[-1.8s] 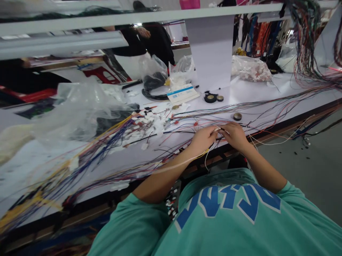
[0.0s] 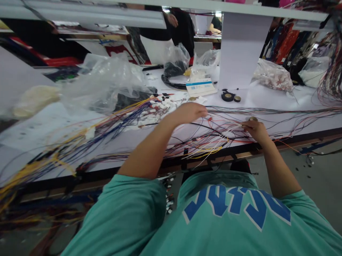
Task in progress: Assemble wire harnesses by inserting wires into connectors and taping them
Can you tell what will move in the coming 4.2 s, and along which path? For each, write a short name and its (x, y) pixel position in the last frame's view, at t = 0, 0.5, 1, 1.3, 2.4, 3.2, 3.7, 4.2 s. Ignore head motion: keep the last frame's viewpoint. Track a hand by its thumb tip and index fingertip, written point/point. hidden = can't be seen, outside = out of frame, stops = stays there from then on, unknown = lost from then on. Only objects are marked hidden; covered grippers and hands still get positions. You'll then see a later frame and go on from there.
wire harness with black connector: (171, 149) (171, 149) (171, 149) (171, 149) (136, 146) (160, 156) (166, 156) (170, 156)
white wire: (224, 119) (177, 120) (168, 125) (123, 131) (155, 122) (135, 148) (146, 151) (148, 152)
left hand: (205, 115)/(203, 119) (79, 109)/(80, 111) (38, 135)/(48, 136) (74, 140)/(98, 139) (49, 163)/(36, 148) (90, 177)/(119, 150) (109, 173)/(125, 150) (124, 168)/(134, 149)
right hand: (242, 127)/(238, 126) (244, 126)/(242, 127) (236, 119)/(237, 118) (128, 142)/(119, 109) (141, 129)/(148, 129) (134, 155)/(144, 159) (143, 154)/(150, 160) (144, 156)/(152, 161)

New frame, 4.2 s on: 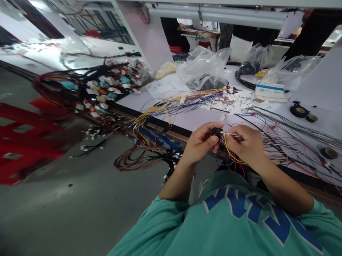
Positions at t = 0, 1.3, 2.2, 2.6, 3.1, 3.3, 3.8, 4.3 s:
white wire: (232, 134) (234, 131) (239, 139) (235, 139) (234, 141) (233, 141) (234, 142) hidden
left hand: (219, 139)/(222, 127) (223, 138)/(227, 130) (224, 139)/(227, 130) (226, 143)/(229, 133) (227, 145)/(230, 135) (226, 145)/(230, 135) (229, 146)/(232, 137) (225, 129)/(224, 119)
right hand: (228, 136)/(231, 143) (228, 136)/(231, 141) (239, 137)/(237, 146) (239, 139)/(238, 149) (236, 142)/(235, 151) (234, 142)/(234, 151) (236, 141)/(233, 151) (243, 130)/(241, 137)

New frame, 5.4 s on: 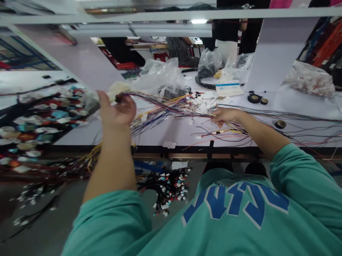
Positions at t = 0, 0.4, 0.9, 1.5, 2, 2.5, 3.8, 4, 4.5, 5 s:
wire harness with black connector: (174, 108) (196, 123) (196, 131) (203, 113) (206, 105) (213, 114) (206, 113) (206, 113) (208, 116) (209, 124)
left hand: (102, 88)/(116, 94) (164, 96)/(180, 97) (140, 106)/(162, 108) (163, 80)/(171, 81) (170, 73)/(174, 74) (182, 89)/(184, 89) (174, 76)/(182, 79) (173, 76)/(182, 80) (175, 81)/(183, 84) (166, 95)/(176, 96)
right hand: (211, 123)/(215, 122) (213, 129)/(217, 129) (239, 128)/(235, 130) (235, 138)/(232, 135) (238, 133)/(232, 133) (247, 134)/(252, 139) (257, 139)/(252, 138) (258, 137)/(256, 135) (272, 128)/(272, 129) (285, 127)/(288, 126)

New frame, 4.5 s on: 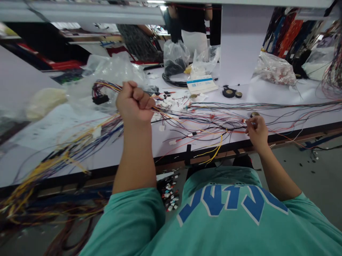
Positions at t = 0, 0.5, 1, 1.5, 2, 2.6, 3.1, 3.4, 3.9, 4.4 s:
wire harness with black connector: (176, 119) (178, 129) (179, 132) (179, 131) (181, 132) (227, 134) (227, 131) (228, 134) (230, 134) (228, 133)
left hand: (122, 82)/(132, 84) (115, 101)/(126, 101) (137, 109)/(143, 111) (139, 112)/(143, 112) (190, 125)/(190, 131) (219, 168)/(222, 151) (236, 134)/(231, 139) (230, 132)/(224, 140) (226, 133)/(228, 130) (223, 137)/(227, 134)
right hand: (247, 122)/(247, 122) (257, 119)/(260, 117) (243, 124)/(243, 127) (254, 119)/(252, 114) (246, 105)/(246, 100) (242, 106)/(236, 102) (233, 124)/(231, 117) (230, 126)/(232, 128) (236, 121)/(239, 126) (230, 123)/(233, 127)

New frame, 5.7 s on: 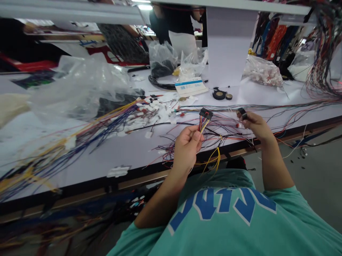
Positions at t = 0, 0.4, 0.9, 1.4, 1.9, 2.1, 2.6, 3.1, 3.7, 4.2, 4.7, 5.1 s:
wire harness with black connector: (203, 127) (200, 128) (201, 131) (202, 131) (199, 133) (205, 135) (204, 133) (214, 133) (216, 134) (216, 134) stops
black tape roll: (242, 114) (219, 133) (217, 137) (215, 138) (215, 139) (218, 143) (219, 152) (225, 144) hidden hidden hidden hidden
left hand: (204, 131)/(199, 130) (212, 133)/(209, 128) (213, 136)/(213, 130) (211, 134)/(212, 130) (204, 135)/(207, 137) (209, 136)/(211, 141) (213, 134)/(212, 144) (213, 139)/(213, 133) (213, 141)/(215, 139) (212, 142)/(215, 138) (210, 137)/(210, 140) (208, 137)/(209, 142)
right hand: (239, 122)/(237, 121) (223, 139)/(217, 142) (223, 144)/(217, 147) (221, 145)/(216, 148) (224, 144)/(220, 139) (219, 133)/(215, 134) (214, 141)/(213, 147) (225, 139)/(227, 138) (218, 139)/(219, 142) (217, 139)/(219, 143) (214, 140)/(214, 143) (213, 140)/(215, 146)

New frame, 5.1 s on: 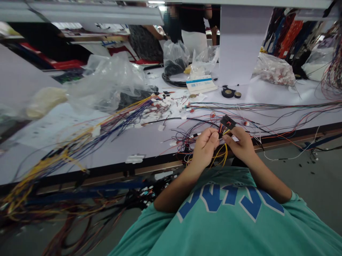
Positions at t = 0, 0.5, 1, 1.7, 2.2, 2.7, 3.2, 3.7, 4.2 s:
wire harness with black connector: (223, 131) (221, 132) (222, 130) (221, 132) (220, 128) (226, 126) (225, 132) (225, 129) (229, 127)
black tape roll: hidden (212, 126) (212, 126) (213, 123) (214, 120) (211, 128) (216, 140) (216, 123) (215, 139)
left hand: (218, 132)/(218, 137) (221, 138)/(217, 138) (221, 137)/(220, 135) (227, 138)/(218, 135) (220, 132)/(217, 132) (223, 132)/(216, 126) (223, 138)/(217, 138) (220, 134)/(213, 128) (228, 145)/(218, 132)
right hand: (222, 135)/(223, 141) (218, 133)/(217, 133) (219, 127)/(221, 128) (218, 132)/(222, 134) (213, 129)/(221, 126) (220, 124)/(226, 125) (220, 131)/(228, 129) (216, 132)/(223, 129) (221, 125)/(225, 130)

